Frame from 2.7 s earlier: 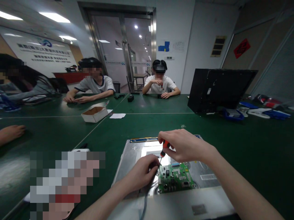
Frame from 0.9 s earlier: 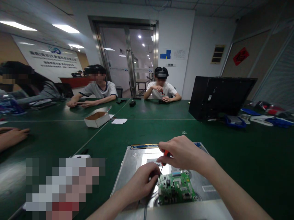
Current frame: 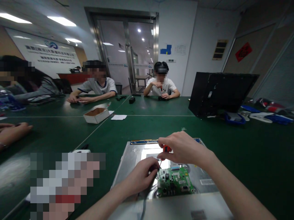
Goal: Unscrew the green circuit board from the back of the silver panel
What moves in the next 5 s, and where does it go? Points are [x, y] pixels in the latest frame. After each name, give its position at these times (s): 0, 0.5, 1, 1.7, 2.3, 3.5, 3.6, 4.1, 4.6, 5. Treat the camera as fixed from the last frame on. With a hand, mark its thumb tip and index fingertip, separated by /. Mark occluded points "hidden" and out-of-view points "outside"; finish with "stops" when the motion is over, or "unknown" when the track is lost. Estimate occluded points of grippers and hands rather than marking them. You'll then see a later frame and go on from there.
right hand: [161, 157]/[162, 151] [162, 157]/[162, 151] [159, 157]/[161, 150] [156, 156]/[162, 151] [156, 152]/[163, 152] [161, 155]/[161, 150] [163, 156]/[159, 150] [163, 154]/[162, 151] [161, 154]/[162, 151] [159, 156]/[163, 152]

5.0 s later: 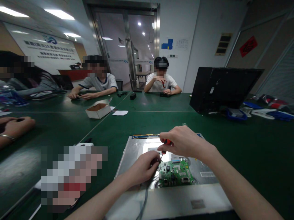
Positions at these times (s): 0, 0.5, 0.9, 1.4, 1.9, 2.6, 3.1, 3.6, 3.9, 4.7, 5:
right hand: [160, 148]/[164, 145] [160, 148]/[161, 143] [161, 150]/[162, 144] [161, 149]/[163, 145] [162, 147]/[163, 145] [163, 149]/[161, 143] [162, 149]/[160, 142] [161, 147]/[161, 141] stops

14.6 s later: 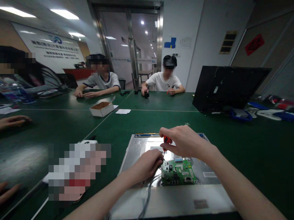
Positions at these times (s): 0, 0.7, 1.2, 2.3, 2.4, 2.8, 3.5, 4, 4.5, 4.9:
orange-handled screwdriver: [166, 144] [166, 144] [166, 145] [169, 142] [168, 142] [171, 139] [176, 137] [179, 138] stops
left hand: [160, 161]/[161, 163] [159, 161]/[161, 164] [160, 162]/[162, 162] [160, 162]/[161, 163] [159, 162]/[161, 163] [153, 150]/[156, 150] [153, 157]/[159, 158] [162, 182]/[165, 183] [163, 186]/[166, 188] [161, 185]/[168, 188]
right hand: [164, 145]/[163, 140] [163, 146]/[163, 140] [167, 147]/[160, 141] [167, 143]/[164, 137] [167, 142]/[164, 137] [169, 140]/[167, 135] [174, 139]/[173, 134] [177, 141]/[175, 135] stops

